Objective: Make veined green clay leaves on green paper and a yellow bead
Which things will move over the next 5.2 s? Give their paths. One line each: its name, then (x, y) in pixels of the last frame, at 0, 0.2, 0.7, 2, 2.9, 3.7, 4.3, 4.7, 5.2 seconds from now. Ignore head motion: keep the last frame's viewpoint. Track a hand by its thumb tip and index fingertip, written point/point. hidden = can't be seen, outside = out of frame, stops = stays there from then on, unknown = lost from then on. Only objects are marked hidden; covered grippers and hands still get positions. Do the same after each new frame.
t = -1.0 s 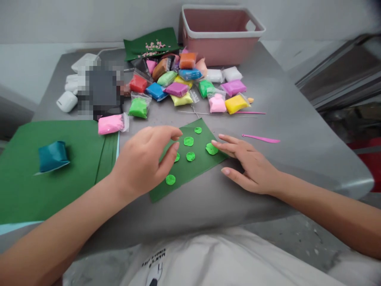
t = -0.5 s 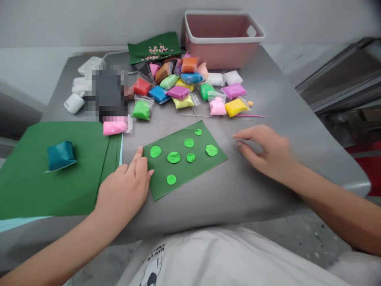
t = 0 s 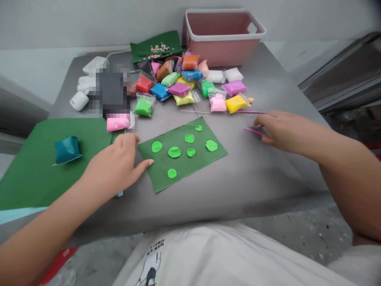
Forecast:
small green paper with clay leaves: (181, 153) (181, 153) (182, 154) (175, 142) stops
pink plastic sculpting knife: (262, 133) (264, 131) (269, 124) (235, 128) (234, 135) (221, 121) stops
small lump of green clay: hidden hidden hidden hidden (189, 156) (193, 148) (185, 143) (181, 146) (177, 149)
left hand: (146, 157)/(138, 144) (146, 158)/(138, 145) (146, 144)/(139, 145) (201, 172)/(193, 167) (191, 159)/(200, 150) (206, 144)/(199, 140) (192, 131)/(190, 145) (182, 130)/(183, 145) (183, 155)/(180, 160)
right hand: (262, 136)/(256, 132) (266, 134)/(262, 131) (260, 128)/(264, 131) (224, 137)/(223, 143) (231, 138)/(226, 129) (201, 149)/(195, 150) (216, 113)/(220, 129) (208, 142)/(209, 148) (211, 142)/(205, 147)

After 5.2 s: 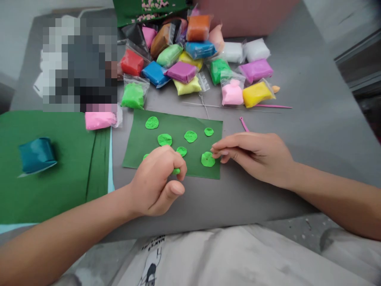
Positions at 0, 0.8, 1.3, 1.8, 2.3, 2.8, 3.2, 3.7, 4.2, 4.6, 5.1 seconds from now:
pink plastic sculpting knife: (247, 131) (247, 131) (247, 131) (247, 131) (247, 131) (247, 131) (247, 131) (247, 131) (257, 124) (263, 119) (269, 124)
small lump of green clay: (176, 171) (178, 172) (178, 172) (189, 181) hidden hidden hidden hidden hidden hidden hidden
left hand: (186, 188)/(181, 181) (189, 188)/(183, 182) (189, 196)/(182, 181) (203, 212)/(188, 186) (212, 218)/(193, 185) (212, 220)/(191, 187) (214, 220)/(192, 186) (215, 219)/(192, 188) (202, 188)/(197, 188) (186, 173)/(199, 183) (199, 182)/(206, 179)
right hand: (220, 149)/(212, 155) (208, 157)/(203, 161) (212, 171)/(205, 162) (212, 169)/(204, 161) (215, 169)/(208, 162) (213, 170)/(206, 163) (213, 172)/(206, 164) (236, 143)/(231, 138) unknown

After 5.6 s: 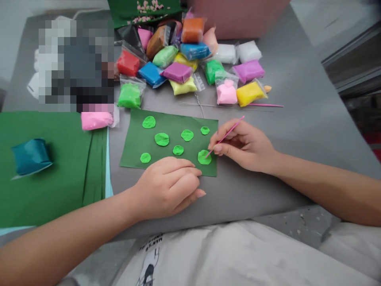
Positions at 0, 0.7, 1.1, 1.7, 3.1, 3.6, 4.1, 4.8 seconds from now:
small green paper with clay leaves: (170, 142) (170, 142) (170, 142) (168, 152) (169, 167) stops
pink plastic sculpting knife: (226, 136) (224, 136) (228, 133) (245, 157) (255, 143) (241, 140) (227, 149) (225, 147)
left hand: (204, 191)/(194, 190) (201, 187)/(196, 188) (200, 186)/(196, 187) (202, 194)/(200, 191) (243, 212)/(227, 187) (159, 149)/(157, 143) (154, 151)/(148, 147) (154, 152)/(147, 148)
right hand: (210, 150)/(217, 144) (208, 151)/(216, 145) (213, 145)/(223, 141) (221, 156)/(226, 161) (227, 139)/(241, 141) (219, 137)/(227, 140) (216, 145)/(221, 150) (213, 145)/(219, 148)

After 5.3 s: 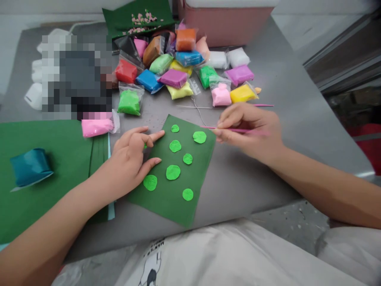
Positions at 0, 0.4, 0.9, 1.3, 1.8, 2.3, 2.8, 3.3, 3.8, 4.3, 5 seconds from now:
pink plastic sculpting knife: (237, 130) (222, 122) (221, 124) (221, 124) (234, 112) (243, 136) (241, 142) (239, 145) (240, 147) (235, 124) (228, 123)
left hand: (155, 156)/(149, 152) (156, 154)/(149, 153) (156, 155)/(150, 152) (156, 155)/(150, 152) (155, 155)/(152, 155) (167, 148)/(168, 146) (209, 171)/(204, 180) (208, 170)/(203, 180) (207, 170)/(203, 178) (204, 176)/(199, 186) (203, 177)/(199, 186)
right hand: (210, 136)/(220, 136) (205, 134)/(222, 123) (203, 136)/(222, 125) (203, 138)/(223, 126) (219, 122)/(227, 103) (220, 141)/(228, 140) (222, 143)/(224, 148) (222, 144)/(225, 149) (224, 146)/(227, 151) (224, 133)/(230, 128) (212, 136)/(223, 129)

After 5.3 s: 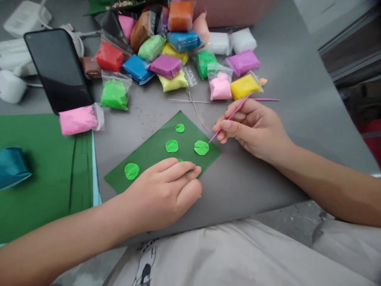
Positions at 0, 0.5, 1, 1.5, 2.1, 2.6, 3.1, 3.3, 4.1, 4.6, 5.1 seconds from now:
pink plastic sculpting knife: (230, 118) (224, 121) (221, 123) (219, 110) (198, 120) (198, 121) (227, 119) (224, 124) (220, 124) (225, 120) (223, 120)
right hand: (219, 125)/(226, 121) (207, 135)/(220, 126) (204, 136)/(217, 128) (208, 125)/(203, 115) (194, 127)/(186, 126) (192, 134)/(186, 127) (216, 128)/(220, 126) (210, 131)/(218, 128) (205, 133)/(215, 129) (216, 124)/(221, 123) (213, 126)/(218, 125)

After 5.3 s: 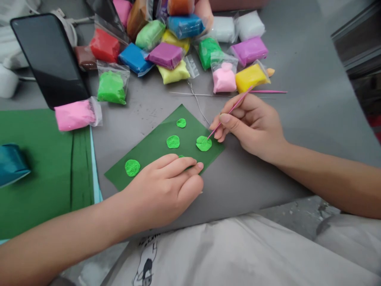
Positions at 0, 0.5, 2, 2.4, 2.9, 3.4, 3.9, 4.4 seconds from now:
pink plastic sculpting knife: (230, 112) (229, 113) (242, 147) (239, 151) (239, 162) (247, 160) (238, 166) (239, 168)
left hand: (194, 178)/(191, 185) (196, 178)/(192, 185) (200, 186)/(193, 186) (201, 187)/(194, 183) (200, 188)/(195, 184) (203, 193)/(193, 188) stops
right hand: (218, 118)/(224, 117) (219, 120)/(222, 118) (218, 146)/(228, 154) (216, 147)/(226, 158) (223, 155)/(231, 169) (227, 152)/(228, 159) (225, 156)/(226, 162) (225, 159)/(229, 164)

